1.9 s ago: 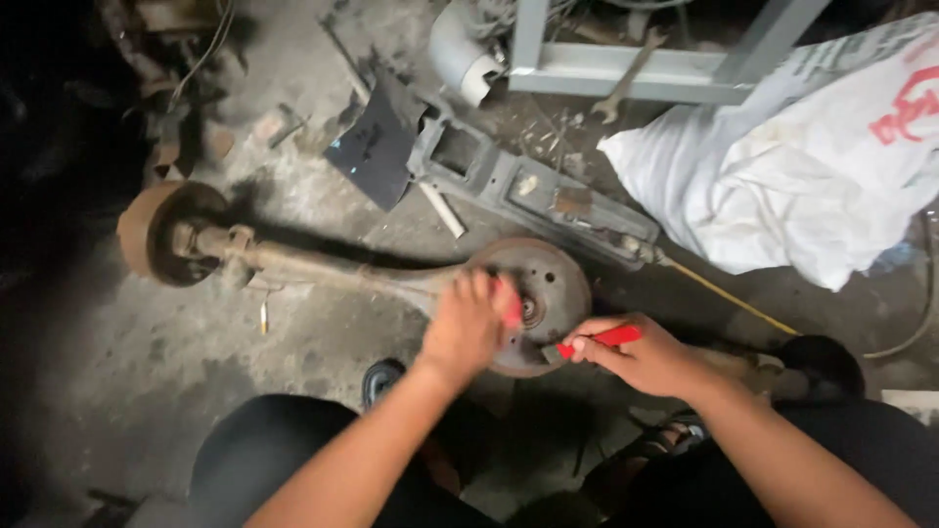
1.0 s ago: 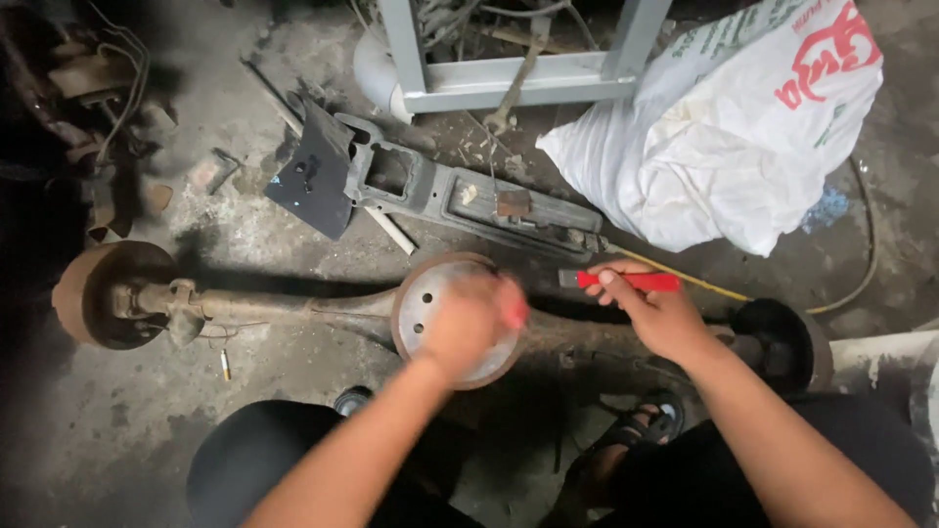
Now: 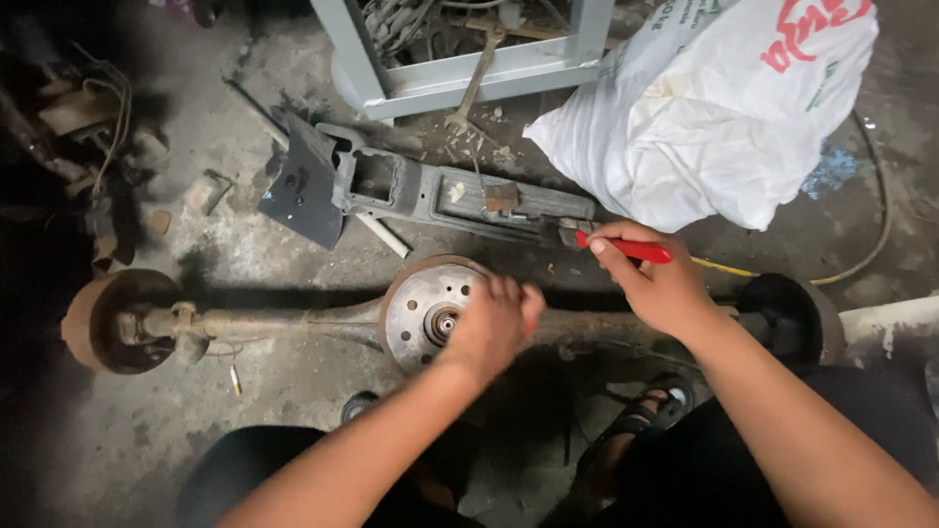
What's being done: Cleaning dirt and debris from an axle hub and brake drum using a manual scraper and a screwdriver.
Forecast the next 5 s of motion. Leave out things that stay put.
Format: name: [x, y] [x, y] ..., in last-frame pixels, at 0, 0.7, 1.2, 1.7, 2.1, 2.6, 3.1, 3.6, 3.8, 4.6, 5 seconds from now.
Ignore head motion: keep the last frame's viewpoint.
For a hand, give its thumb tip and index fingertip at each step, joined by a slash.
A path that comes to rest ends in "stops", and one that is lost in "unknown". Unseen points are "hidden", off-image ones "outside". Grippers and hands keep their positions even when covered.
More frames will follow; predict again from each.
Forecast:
red cup wire brush: [525, 311] [433, 338] [409, 336] [403, 396] [382, 345] [394, 281] [397, 279] [458, 327] [457, 318] [456, 327] [435, 323]
red-handled paintbrush: [605, 242] [536, 280] [489, 270] [439, 331] [432, 315] [483, 327] [540, 275] [526, 314] [545, 281] [532, 282] [511, 302]
left hand: [527, 332]/[525, 290] [434, 360]/[420, 311] [421, 364]/[393, 321] [418, 418]/[399, 371] [392, 364]/[364, 337] [411, 294]/[382, 276] [412, 294]/[383, 281] [465, 354]/[445, 304] [459, 347]/[446, 299] [456, 354]/[444, 310] [442, 351]/[430, 307]
right hand: [599, 244]/[591, 242] [543, 272]/[533, 279] [492, 269]/[485, 284] [444, 314]/[438, 329] [431, 311]/[425, 309] [485, 319]/[489, 330] [542, 277]/[534, 287] [530, 305]/[522, 311] [544, 287]/[538, 298] [528, 269]/[525, 288] [516, 285]/[506, 301]

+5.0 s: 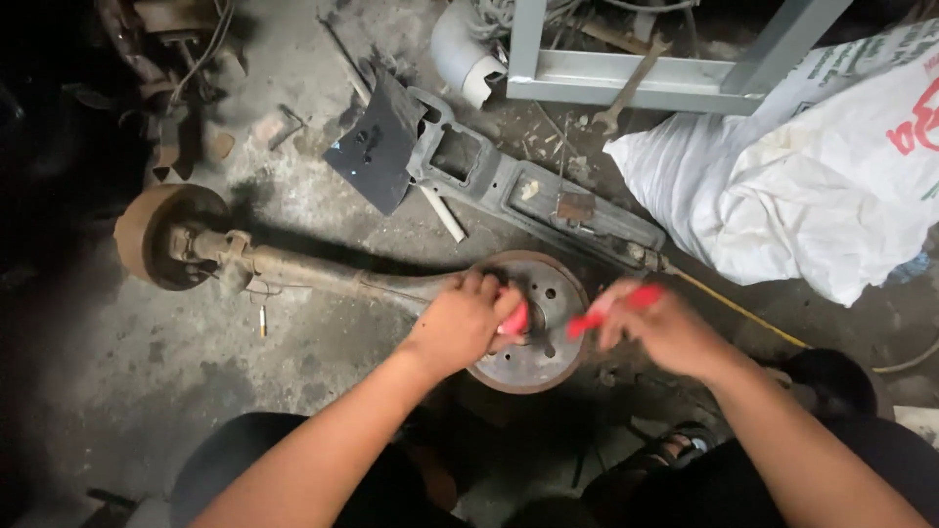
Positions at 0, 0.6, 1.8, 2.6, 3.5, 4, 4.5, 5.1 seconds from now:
red cup wire brush: [514, 315] [535, 335] [529, 334] [528, 322] [554, 349] [522, 321] [522, 339] [523, 342]
red-handled paintbrush: [605, 314] [644, 282] [627, 320] [637, 219] [650, 314] [636, 310] hidden hidden
left hand: [514, 345]/[513, 298] [534, 359]/[530, 313] [515, 348]/[522, 311] [521, 348]/[518, 308] [557, 386]/[545, 340] [529, 349]/[520, 301] [507, 356]/[521, 333] [510, 362]/[525, 335]
right hand: [617, 298]/[597, 311] [654, 270]/[642, 287] [624, 322]/[635, 338] [647, 204]/[623, 239] [655, 308]/[649, 321] [633, 311]/[645, 322] [592, 256]/[589, 229] [576, 237]/[591, 222]

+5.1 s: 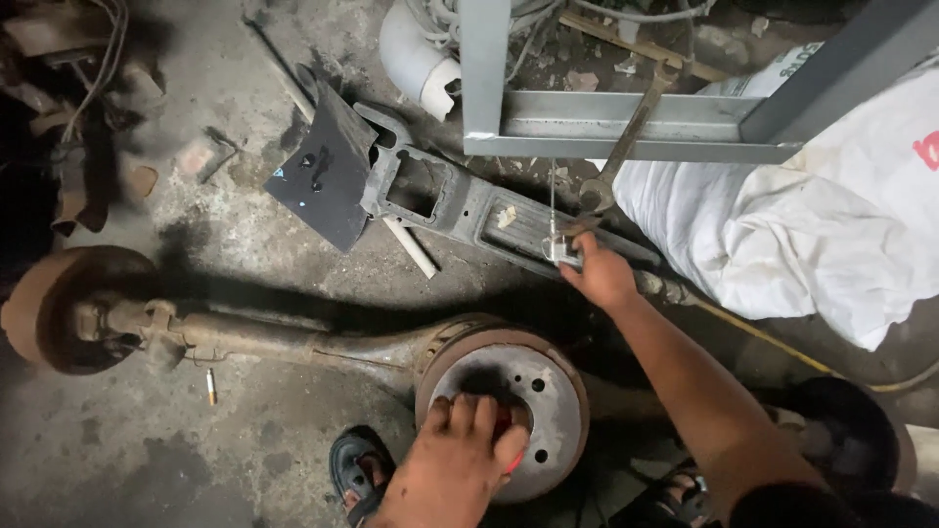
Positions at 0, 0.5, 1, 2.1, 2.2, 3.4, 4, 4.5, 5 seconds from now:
red cup wire brush: [508, 433] [509, 434] [508, 444] [447, 467] [468, 472] [534, 437] [422, 456] [343, 388] [398, 379]
metal air blow gun with yellow hose: [587, 261] [592, 296] [756, 479] [760, 526] [745, 519] [839, 471] [737, 450] [685, 448] [435, 370]
left hand: [493, 461]/[510, 422] [503, 467]/[508, 412] [490, 456]/[494, 413] [464, 504]/[434, 446] [477, 507]/[449, 443] [526, 464]/[513, 412] [439, 488]/[394, 450] [362, 399]/[319, 384] [410, 393]/[384, 364]
right hand: [561, 268]/[576, 249] [577, 305]/[572, 271] [737, 509]/[713, 444] outside/[747, 526] outside/[737, 519] [838, 488]/[815, 497] [724, 466]/[718, 486] [679, 462]/[678, 483] [372, 402]/[424, 391]

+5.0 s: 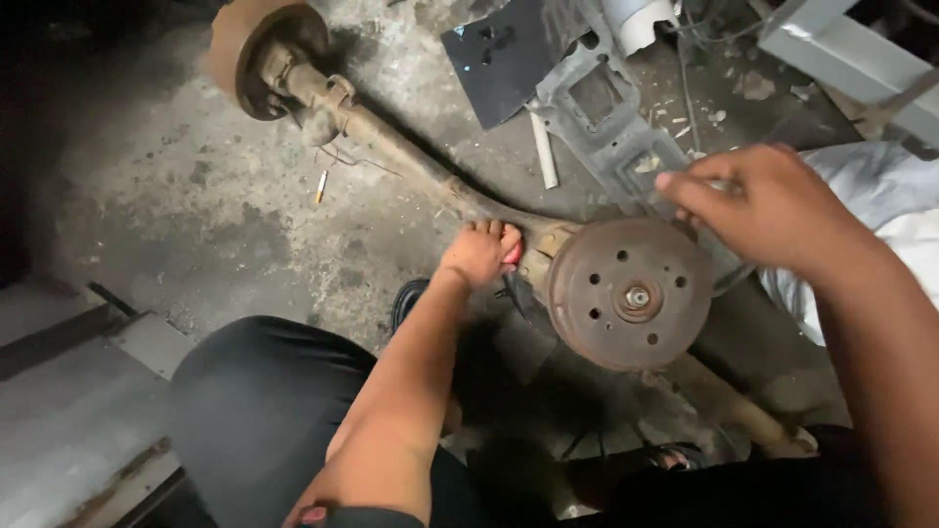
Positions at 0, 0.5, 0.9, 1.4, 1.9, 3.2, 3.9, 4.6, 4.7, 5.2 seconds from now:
red cup wire brush: [512, 249] [513, 242] [526, 225] [522, 225] [521, 224] [668, 300] [637, 283] [597, 323] [592, 290] [590, 289]
metal air blow gun with yellow hose: [707, 188] [640, 173] [652, 173] [718, 185] [907, 372] outside [862, 512] [837, 463] [815, 475] [849, 475]
left hand: [516, 266]/[507, 231] [513, 256]/[507, 225] [530, 241]/[513, 207] [523, 237]/[509, 202] [531, 231]/[506, 228] [665, 316]/[668, 253] [625, 308]/[639, 259] [593, 339]/[600, 291] [589, 318]/[588, 265] [591, 317]/[581, 262]
right hand: [660, 183]/[668, 210] [597, 177]/[636, 210] [615, 184]/[640, 213] [684, 179]/[697, 206] [861, 345]/[847, 373] [937, 463]/[933, 480] [838, 487]/[852, 489] [813, 454]/[812, 451] [795, 467]/[793, 470] [831, 458]/[832, 469]

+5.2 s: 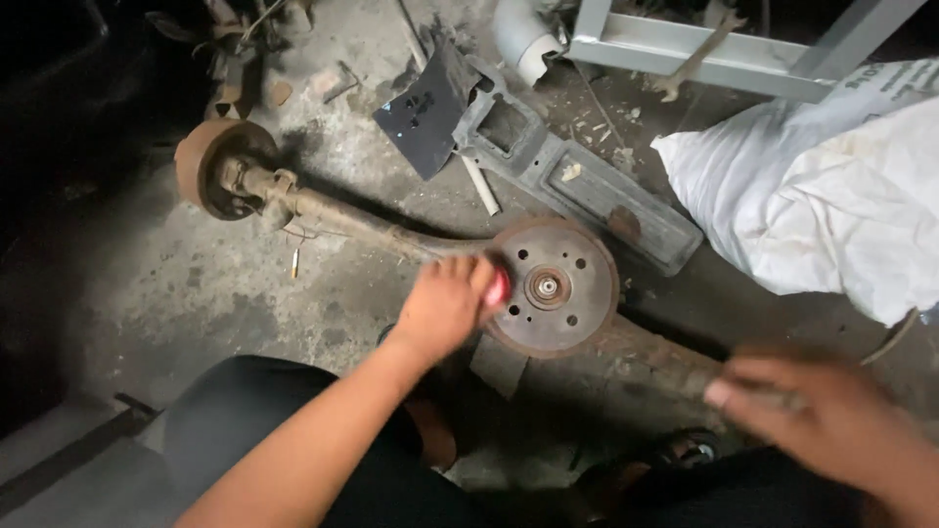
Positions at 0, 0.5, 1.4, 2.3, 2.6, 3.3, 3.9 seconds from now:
red cup wire brush: [497, 286] [513, 289] [418, 216] [462, 249] [473, 258] [507, 285] [515, 284]
metal air blow gun with yellow hose: [745, 393] [888, 351] [713, 350] [731, 363] [725, 357] [717, 350] [711, 361]
left hand: [505, 311]/[484, 265] [513, 308]/[502, 260] [434, 225]/[404, 217] [478, 264]/[446, 237] [488, 277]/[456, 252] [508, 306]/[500, 258] [512, 303]/[506, 254]
right hand: [722, 381]/[736, 393] [885, 342]/[873, 364] [688, 365]/[703, 353] [709, 356]/[730, 368] [706, 352]/[724, 364] [693, 349]/[717, 357] [689, 359]/[707, 362]

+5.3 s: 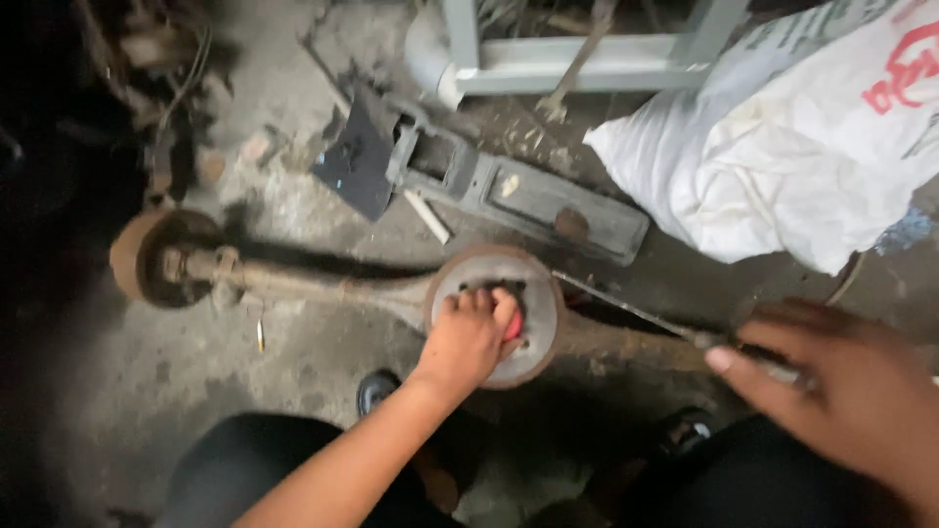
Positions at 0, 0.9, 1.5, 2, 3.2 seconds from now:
red cup wire brush: [509, 318] [538, 319] [522, 299] [495, 332] [459, 309]
metal air blow gun with yellow hose: [745, 356] [783, 383] [802, 345] [590, 264] [565, 264]
left hand: [521, 338]/[495, 291] [539, 333]/[521, 285] [530, 327]/[514, 291] [487, 355]/[486, 311] [465, 335]/[448, 290]
right hand: [725, 351]/[745, 345] [739, 395]/[786, 392] [749, 350]/[767, 334] [588, 283]/[588, 273] [561, 239]/[553, 229]

